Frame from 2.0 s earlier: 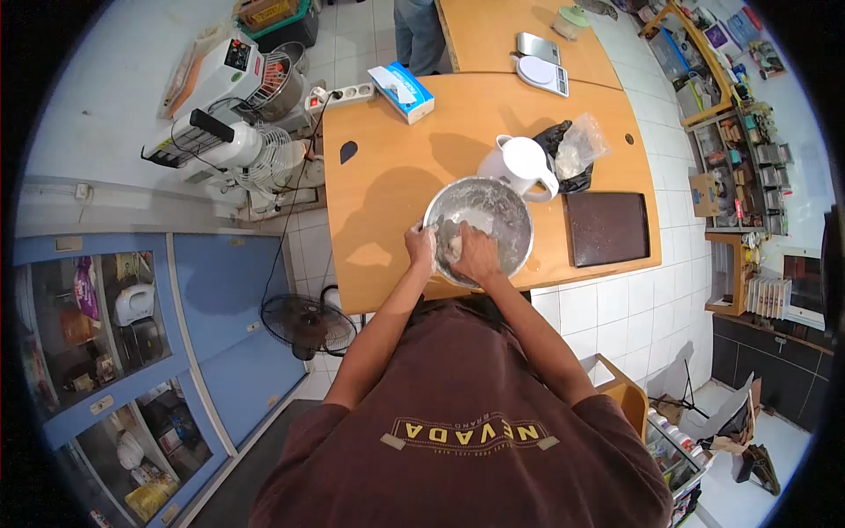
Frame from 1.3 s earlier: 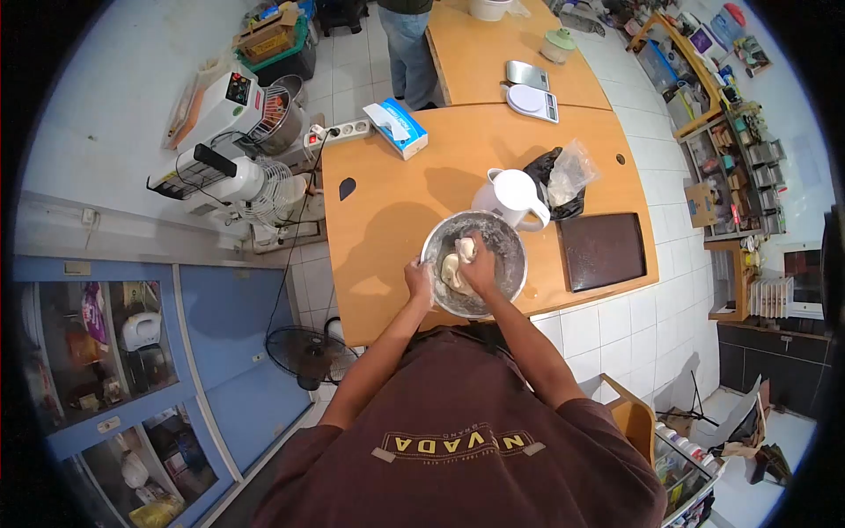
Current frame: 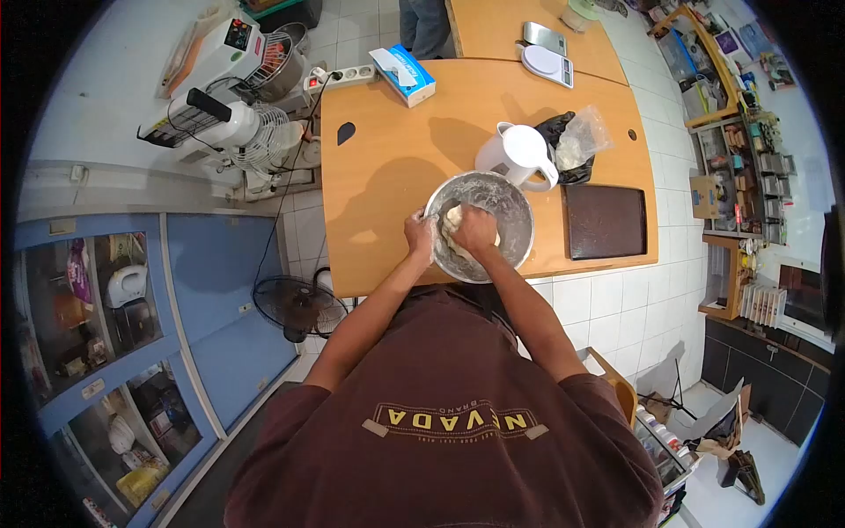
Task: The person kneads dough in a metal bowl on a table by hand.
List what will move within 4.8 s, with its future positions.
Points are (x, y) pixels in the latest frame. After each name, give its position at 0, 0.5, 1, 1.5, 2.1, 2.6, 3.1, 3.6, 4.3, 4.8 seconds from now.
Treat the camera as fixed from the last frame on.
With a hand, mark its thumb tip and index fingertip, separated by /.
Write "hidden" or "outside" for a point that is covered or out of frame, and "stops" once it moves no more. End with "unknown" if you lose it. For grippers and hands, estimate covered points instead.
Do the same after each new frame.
lump of pale dough: (459, 228) (461, 229) (471, 241) (466, 239) (464, 225) (467, 239) (464, 236) (466, 236) (463, 242) (458, 234)
right hand: (451, 223)/(463, 211) (472, 202)/(477, 195) (449, 217)/(459, 208) (467, 242)/(463, 212) (467, 225)/(474, 199) (467, 232)/(476, 217) (458, 231)/(476, 218) (465, 224)/(476, 207) (461, 233)/(472, 238) (451, 243)/(471, 220)

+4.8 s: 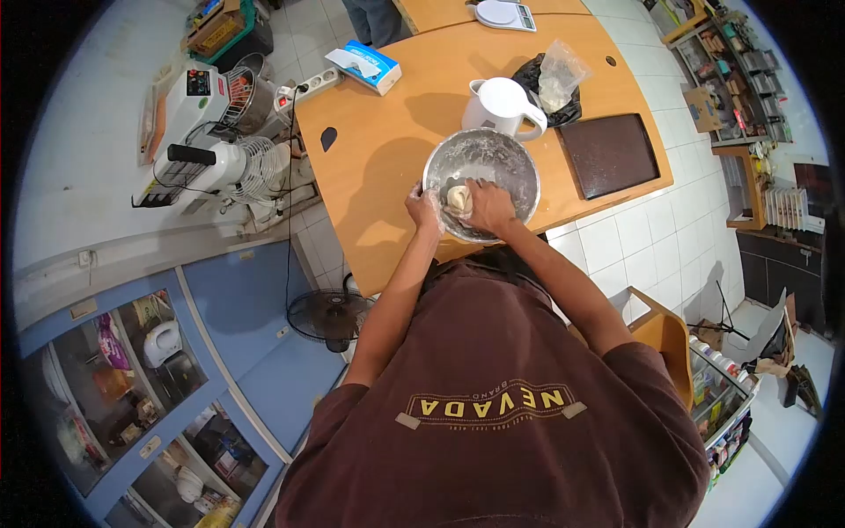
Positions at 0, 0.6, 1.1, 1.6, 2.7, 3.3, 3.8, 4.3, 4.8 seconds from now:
right hand: (458, 212)/(471, 184) (459, 179)/(471, 169) (462, 183)/(468, 161) (474, 216)/(481, 183) (458, 185)/(467, 168) (464, 204)/(465, 175) (451, 204)/(463, 175) (458, 196)/(460, 171) (464, 175)/(473, 153)

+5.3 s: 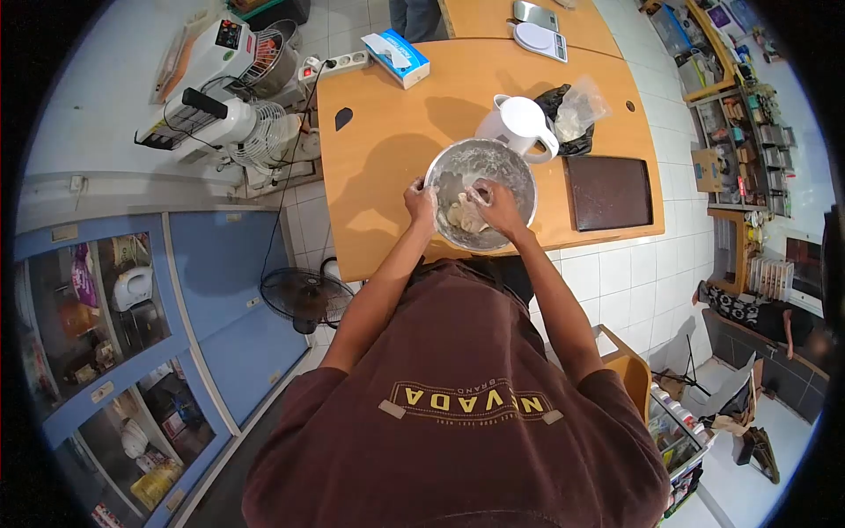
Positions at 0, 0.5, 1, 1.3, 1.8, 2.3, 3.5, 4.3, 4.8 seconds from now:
right hand: (466, 196)/(473, 190) (456, 213)/(471, 197) (460, 190)/(470, 185) (469, 177)/(482, 168) (478, 217)/(482, 201) (458, 222)/(470, 191) (472, 208)/(477, 186) (460, 199)/(460, 172) (477, 195)/(478, 171)

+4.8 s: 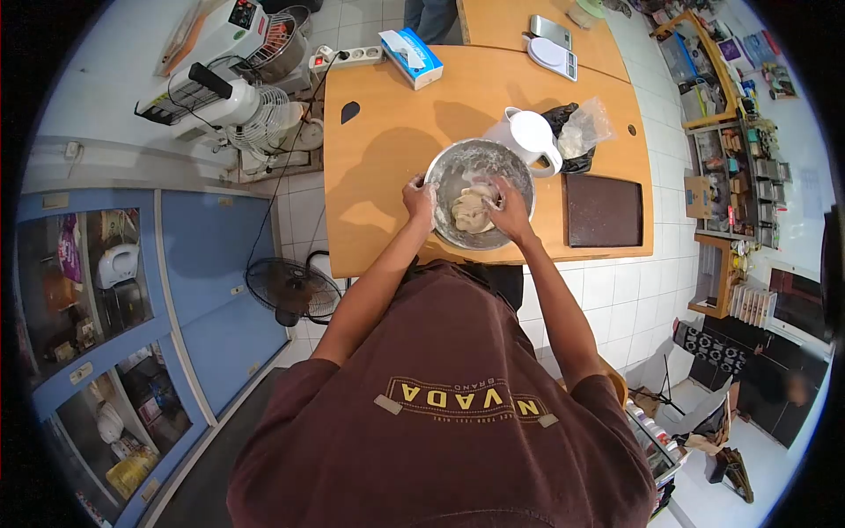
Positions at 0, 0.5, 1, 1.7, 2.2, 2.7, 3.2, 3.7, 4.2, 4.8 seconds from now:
right hand: (481, 203)/(484, 180) (480, 208)/(494, 196) (465, 217)/(477, 192) (463, 200)/(477, 178) (468, 215)/(476, 189) (456, 207)/(471, 187) (464, 222)/(476, 192) (467, 200)/(471, 176) (463, 208)/(479, 179) (458, 207)/(474, 185)

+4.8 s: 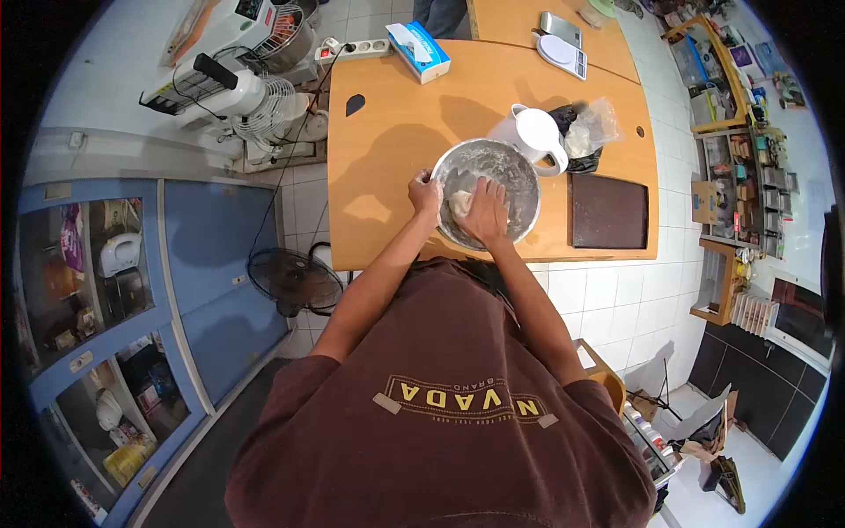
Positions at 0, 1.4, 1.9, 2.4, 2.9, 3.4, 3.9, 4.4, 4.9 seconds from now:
lump of pale dough: (463, 205) (483, 212) (478, 210) (477, 203) (477, 211) (473, 208) (478, 203) (475, 214) (466, 210)
left hand: (435, 179)/(437, 173) (445, 178)/(447, 166) (446, 182)/(447, 169) (449, 171)/(451, 164) (451, 177)/(456, 171) (452, 173)/(458, 169) (446, 179)/(452, 171) stops
right hand: (461, 204)/(477, 182) (486, 225)/(502, 186) (473, 222)/(473, 185) (477, 203)/(489, 177) (473, 222)/(487, 186) (473, 218)/(483, 193) (482, 195)/(500, 183) (467, 211)/(482, 190) (463, 219)/(475, 195)

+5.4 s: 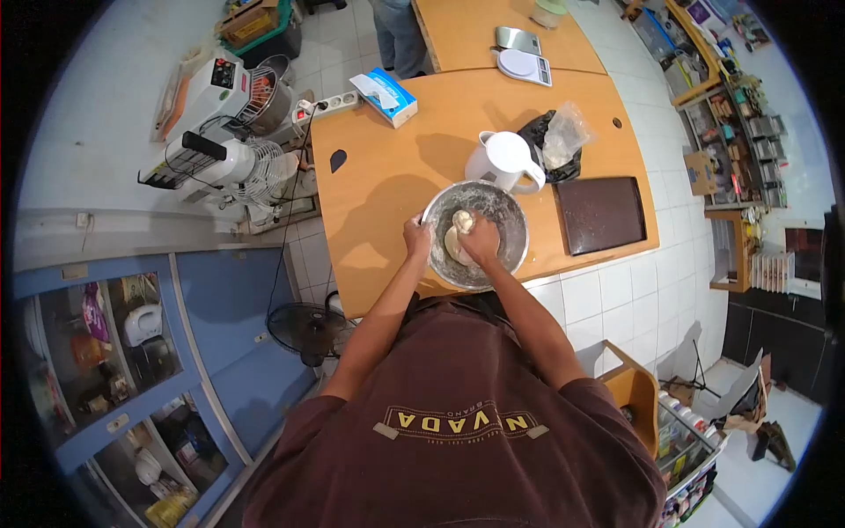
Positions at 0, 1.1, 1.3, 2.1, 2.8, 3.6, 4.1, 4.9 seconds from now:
metal mixing bowl: (474, 235) (473, 233) (476, 232) (534, 274) (618, 314) (670, 292) (676, 261) (667, 223)
lump of pale dough: (459, 236) (462, 248) (463, 242) (517, 271) (604, 308) (666, 287) (663, 263) (678, 230)
left hand: (429, 223)/(431, 212) (428, 225)/(431, 219) (433, 224)/(437, 217) (502, 246)/(508, 249) (608, 287)/(607, 290) (668, 265)/(666, 271) (669, 238)/(667, 244) (655, 205)/(651, 207)
right hand: (460, 231)/(470, 210) (464, 261)/(461, 231) (457, 241)/(463, 222) (515, 269)/(533, 251) (600, 319)/(618, 302) (658, 299)/(674, 284) (660, 264)/(666, 250) (680, 234)/(683, 221)

